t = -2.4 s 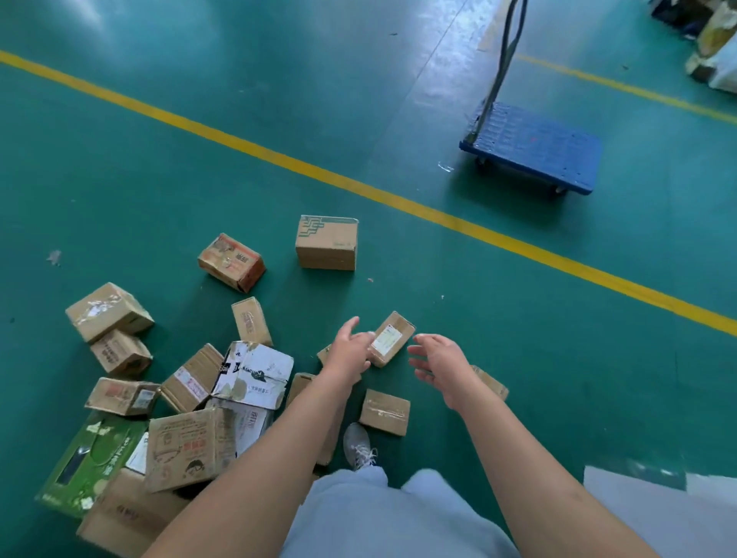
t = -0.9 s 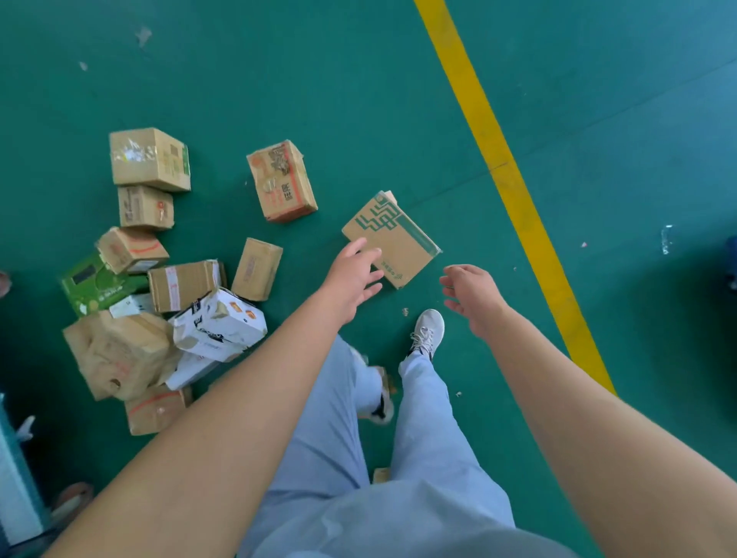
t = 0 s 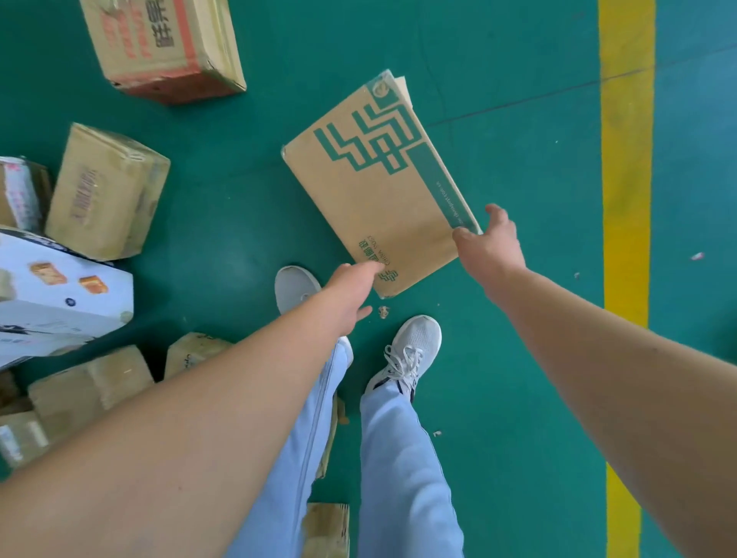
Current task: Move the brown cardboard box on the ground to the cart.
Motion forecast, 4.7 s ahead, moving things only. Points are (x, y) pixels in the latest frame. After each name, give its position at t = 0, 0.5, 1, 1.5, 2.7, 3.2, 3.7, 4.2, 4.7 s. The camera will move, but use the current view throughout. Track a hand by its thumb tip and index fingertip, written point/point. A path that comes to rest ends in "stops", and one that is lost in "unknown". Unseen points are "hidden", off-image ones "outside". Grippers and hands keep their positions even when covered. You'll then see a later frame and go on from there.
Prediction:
brown box with green postal print: (380, 184) (353, 180) (125, 229) hidden hidden hidden hidden hidden hidden
left hand: (382, 265)/(365, 270) (325, 233)/(304, 241) unknown
right hand: (460, 228)/(487, 206) (400, 192)/(432, 194) unknown

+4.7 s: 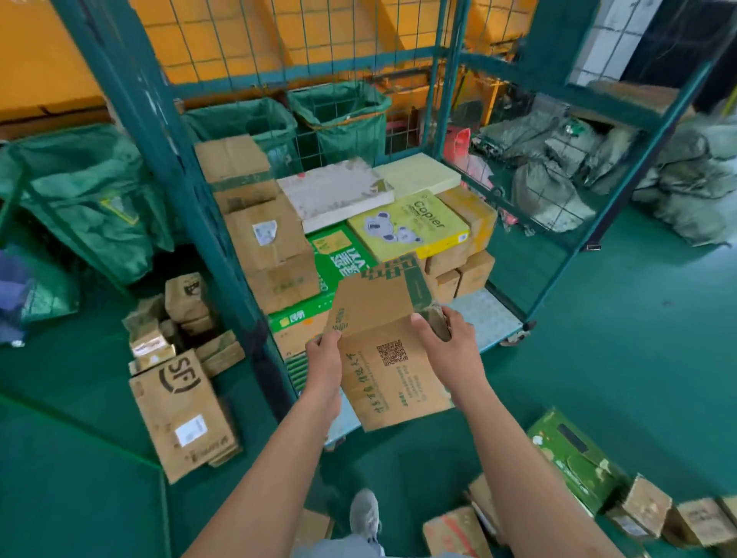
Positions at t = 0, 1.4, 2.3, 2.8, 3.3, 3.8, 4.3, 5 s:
brown box with green postal print: (388, 342) (355, 166) (310, 138) (310, 146) (304, 154) (304, 153) (309, 159) (309, 159)
left hand: (336, 334)/(339, 340) (330, 193)/(336, 194) (293, 159)/(313, 170) (300, 159)/(300, 168) (290, 162)/(285, 179) (292, 163)/(282, 180) (312, 171)/(309, 183) (305, 254)/(313, 253)
right hand: (416, 313)/(440, 304) (346, 144)/(355, 141) (308, 167)/(305, 165) (329, 152)/(342, 153) (318, 155)/(330, 154) (317, 152)/(332, 152) (325, 156)/(336, 168) (308, 240)/(319, 244)

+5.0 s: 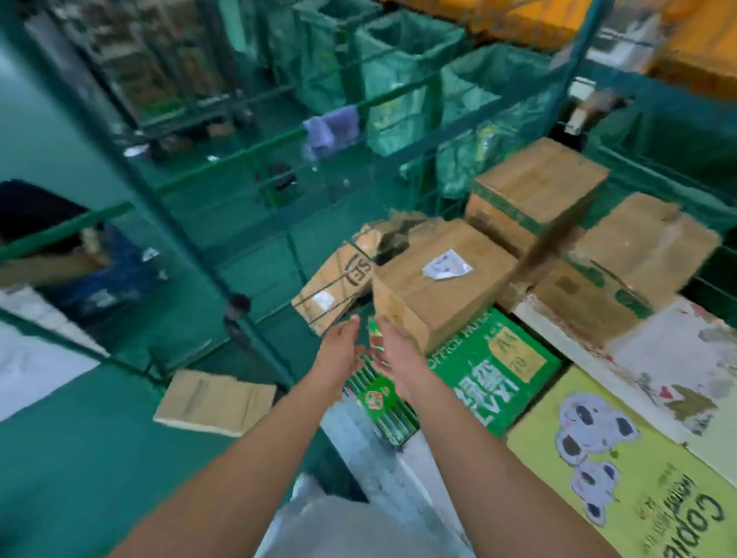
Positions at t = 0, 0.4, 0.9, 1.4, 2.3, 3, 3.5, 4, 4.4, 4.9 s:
brown box with blue Chinese lettering: (198, 400) (198, 400) (198, 400) (198, 400) (198, 400) (198, 400) (198, 400) (193, 400) (188, 402) (124, 402)
left hand: (358, 321)/(365, 331) (201, 372)/(209, 379) outside outside outside outside (126, 434)/(135, 439) (198, 416)/(203, 425) (189, 420)/(191, 433) (69, 411)/(94, 419)
right hand: (377, 318)/(373, 335) (208, 364)/(206, 381) outside/(12, 460) outside outside (5, 454)/(24, 459) (159, 397)/(163, 402) (210, 383)/(218, 375) (207, 390)/(216, 384) (112, 368)/(141, 373)

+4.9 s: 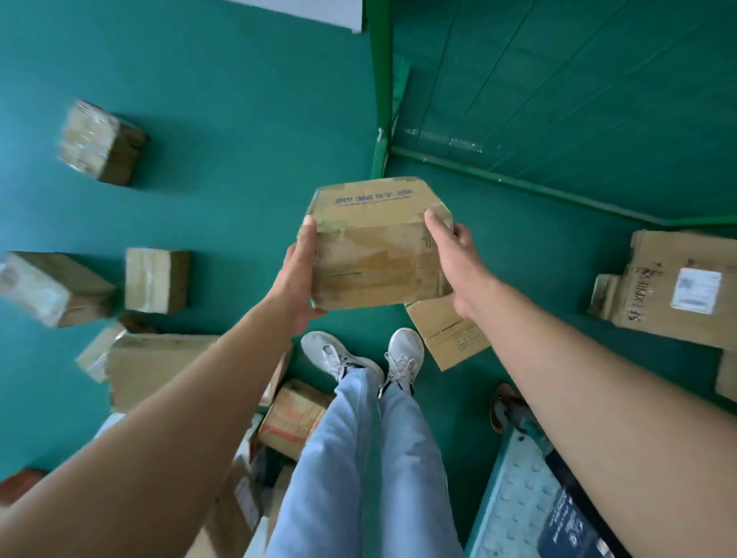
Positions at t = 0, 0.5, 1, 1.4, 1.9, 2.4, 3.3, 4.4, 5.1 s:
brown box with blue Chinese lettering: (378, 244) (405, 398) (440, 538) outside outside outside outside outside outside
left hand: (312, 217)/(328, 241) (205, 345)/(248, 359) unknown
right hand: (425, 203)/(436, 223) (733, 506)/(533, 449) unknown

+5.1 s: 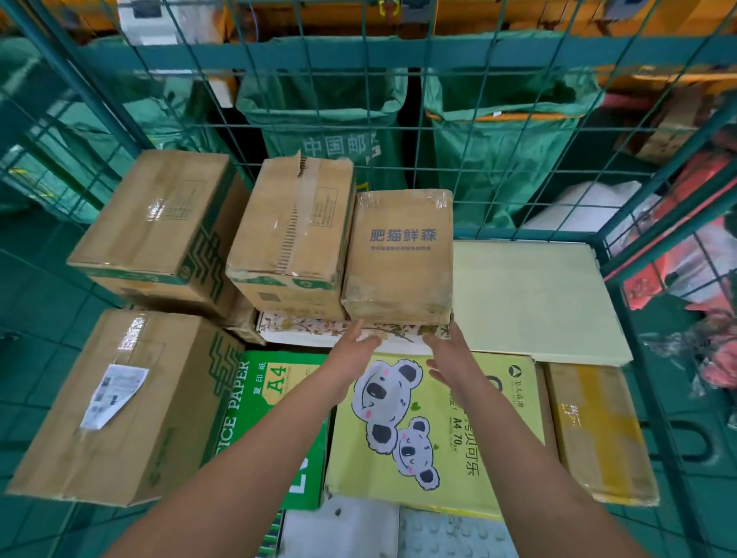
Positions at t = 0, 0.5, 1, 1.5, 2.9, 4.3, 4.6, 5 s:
left hand: (378, 333)/(360, 315) (387, 412)/(374, 384) outside outside unknown
right hand: (425, 339)/(445, 322) (424, 415)/(423, 409) outside outside unknown

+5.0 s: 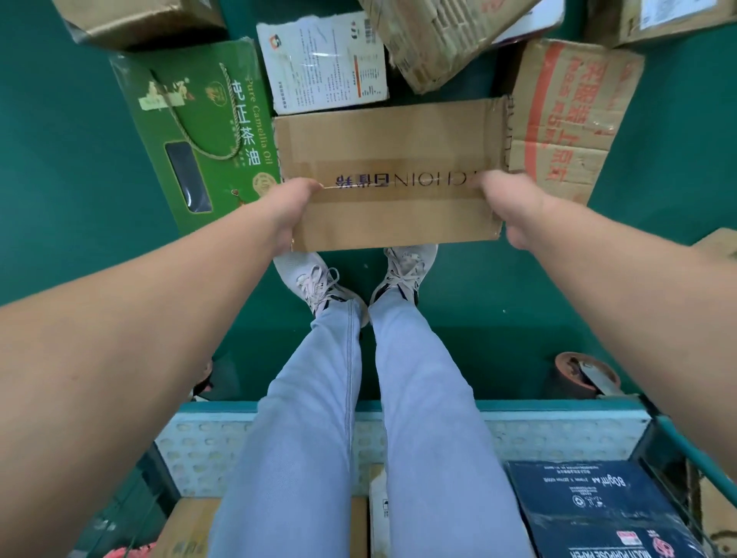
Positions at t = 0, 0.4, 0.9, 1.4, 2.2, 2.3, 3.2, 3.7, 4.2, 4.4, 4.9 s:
long brown PECHOIN box: (391, 175) (347, 225) hidden hidden hidden hidden outside outside outside outside outside
left hand: (319, 186)/(303, 192) (170, 274)/(138, 281) unknown
right hand: (473, 179)/(496, 184) (524, 240)/(576, 219) unknown

